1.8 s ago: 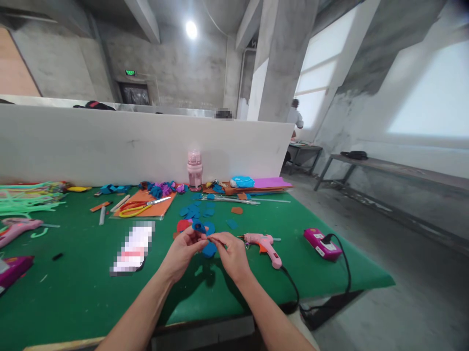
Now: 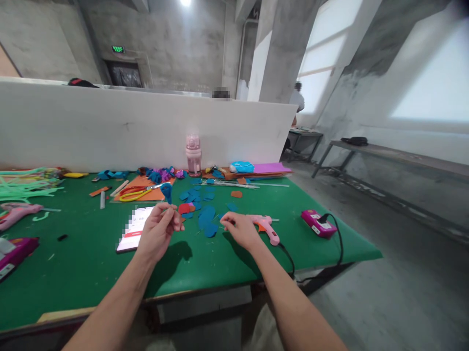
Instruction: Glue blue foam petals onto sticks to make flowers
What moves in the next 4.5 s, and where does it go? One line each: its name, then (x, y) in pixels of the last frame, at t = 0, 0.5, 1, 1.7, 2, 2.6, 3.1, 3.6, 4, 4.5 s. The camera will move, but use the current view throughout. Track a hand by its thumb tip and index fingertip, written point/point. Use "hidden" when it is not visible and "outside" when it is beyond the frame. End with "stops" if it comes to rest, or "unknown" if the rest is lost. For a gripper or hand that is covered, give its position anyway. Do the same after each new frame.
blue foam flower on a stick: (167, 193) (179, 203) (208, 215) (203, 209) (206, 209) (202, 209) (192, 203) (193, 205) (186, 202) (191, 206)
blue foam petal: (210, 230) (210, 230) (218, 236) stops
left hand: (175, 210)/(174, 209) (194, 219)/(192, 219) (216, 229)/(212, 232) (211, 225)/(211, 228) (215, 231)/(213, 229) (209, 226)/(206, 229) (203, 223)/(199, 225) (205, 223)/(200, 225) (199, 219)/(195, 222) (205, 221)/(199, 224)
right hand: (222, 221)/(221, 225) (216, 224)/(216, 225) (223, 228)/(220, 227) (223, 226)/(219, 227) (222, 225)/(219, 225) (225, 224)/(219, 225) (230, 222)/(227, 229) (218, 224)/(219, 227) (220, 231)/(218, 234) (218, 218)/(214, 226)

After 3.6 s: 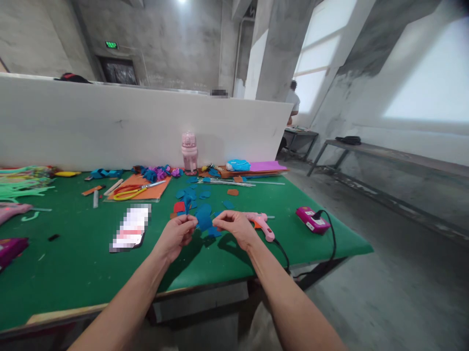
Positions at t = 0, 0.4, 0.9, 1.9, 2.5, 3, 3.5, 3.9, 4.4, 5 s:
blue foam flower on a stick: (188, 203) (181, 200) (186, 204) (180, 203) (205, 217) (218, 220) stops
pink glue gun with orange trigger: (260, 221) (260, 221) (260, 221) (260, 221) (260, 221) (260, 220) (261, 221) (258, 214) (248, 223) (238, 232)
blue foam petal: (214, 232) (213, 232) (215, 231) (212, 234) (215, 243) stops
left hand: (200, 220)/(195, 223) (195, 217)/(190, 220) (200, 219)/(195, 222) (196, 219)/(192, 220) (209, 231)/(203, 231) (212, 234)/(210, 237) stops
right hand: (213, 222)/(214, 225) (215, 229)/(213, 232) (213, 216)/(210, 224) (220, 228)/(218, 230) (256, 207)/(255, 202) (259, 221)/(269, 230) (259, 222)/(267, 233) (263, 219)/(261, 219) (249, 234)/(243, 229) (243, 245)/(238, 241)

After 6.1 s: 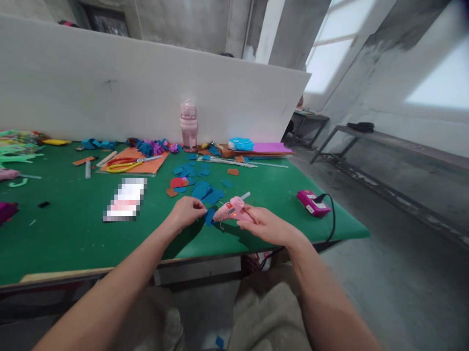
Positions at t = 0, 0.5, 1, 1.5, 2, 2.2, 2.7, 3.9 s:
right hand: (240, 224)/(232, 216) (239, 224)/(232, 216) (240, 223)/(233, 215) (241, 221)/(234, 215) (244, 219)/(238, 211) (246, 217)/(241, 216) (237, 224)/(237, 223) (237, 223)/(239, 224)

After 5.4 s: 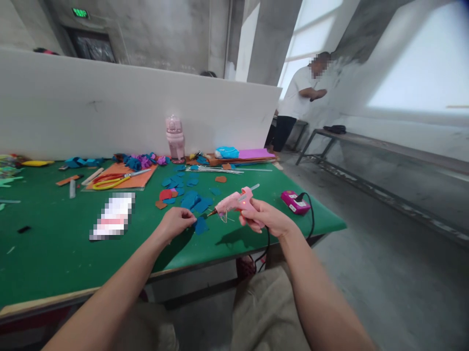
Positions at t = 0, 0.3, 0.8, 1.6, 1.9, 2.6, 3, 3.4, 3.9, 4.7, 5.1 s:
blue foam flower on a stick: (203, 206) (202, 206) (202, 207) (200, 205) (189, 201) (193, 201) (192, 201) (193, 201) (183, 194) (176, 186) (182, 189)
blue foam petal: (201, 225) (201, 225) (201, 225) (201, 225) (201, 225) (196, 225) (195, 226) (196, 224) (197, 220) (197, 216) (204, 212)
left hand: (196, 220)/(195, 224) (197, 219)/(195, 223) (197, 219)/(195, 224) (194, 215)/(191, 219) (190, 216)/(188, 219) (192, 217)/(189, 221) (193, 218)/(189, 223) (194, 217)/(190, 221) (193, 213)/(189, 215) (179, 205)/(180, 211) (185, 208)/(186, 204)
right hand: (242, 213)/(240, 211) (244, 205)/(245, 208) (242, 206)/(247, 211) (220, 197)/(223, 203) (197, 199)/(187, 208) (192, 217)/(190, 222) (196, 219)/(196, 226) (196, 218)/(196, 224) (191, 208)/(195, 219) (200, 209)/(208, 214) (206, 204)/(214, 210)

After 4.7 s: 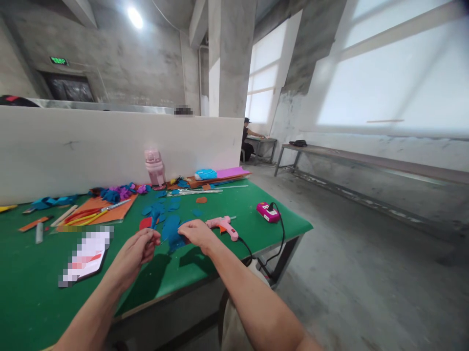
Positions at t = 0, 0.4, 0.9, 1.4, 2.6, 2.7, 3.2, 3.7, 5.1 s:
blue foam flower on a stick: (155, 214) (161, 216) (168, 216) (178, 224) stops
blue foam petal: (175, 239) (181, 235) (184, 229) (182, 228) (179, 228) (178, 228) (177, 228) (174, 228) (178, 222)
left hand: (158, 232)/(160, 238) (164, 233)/(166, 230) (167, 234)/(167, 236) (177, 240)/(177, 243) (181, 243)/(180, 245) (181, 242)/(180, 245) (181, 242)/(179, 245) (180, 241)/(179, 244) (177, 240)/(177, 241)
right hand: (180, 232)/(187, 236) (185, 226)/(192, 231) (190, 220)/(196, 227) (190, 219)/(196, 225) (185, 219)/(187, 226) (185, 218)/(188, 226) (184, 218)/(187, 225) (183, 220)/(187, 228) (188, 216)/(188, 220)

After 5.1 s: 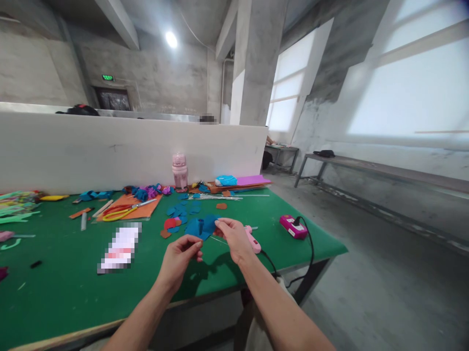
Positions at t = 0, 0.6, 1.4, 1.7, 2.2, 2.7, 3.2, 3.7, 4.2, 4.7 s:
blue foam flower on a stick: (204, 228) (203, 227) (199, 227) (204, 223) (196, 231) (195, 232) (196, 230) (195, 229) (190, 224) (189, 224)
blue foam petal: (210, 226) (209, 227) (203, 226) (207, 223) (200, 232) (199, 232) (200, 230) (199, 229) (193, 224) (193, 225)
left hand: (204, 243)/(202, 244) (205, 244)/(203, 245) (203, 242)/(201, 244) (199, 240)/(200, 236) (192, 237)/(193, 232) (191, 236)/(191, 232) (194, 237)/(190, 231) (192, 237)/(188, 230) (191, 235)/(185, 227) (191, 235)/(184, 227)
right hand: (215, 221)/(214, 224) (210, 224)/(211, 227) (197, 239)/(194, 229) (200, 233)/(199, 230) (194, 245)/(192, 236) (195, 244)/(195, 234) (197, 241)/(198, 232) (194, 241)/(198, 232) stops

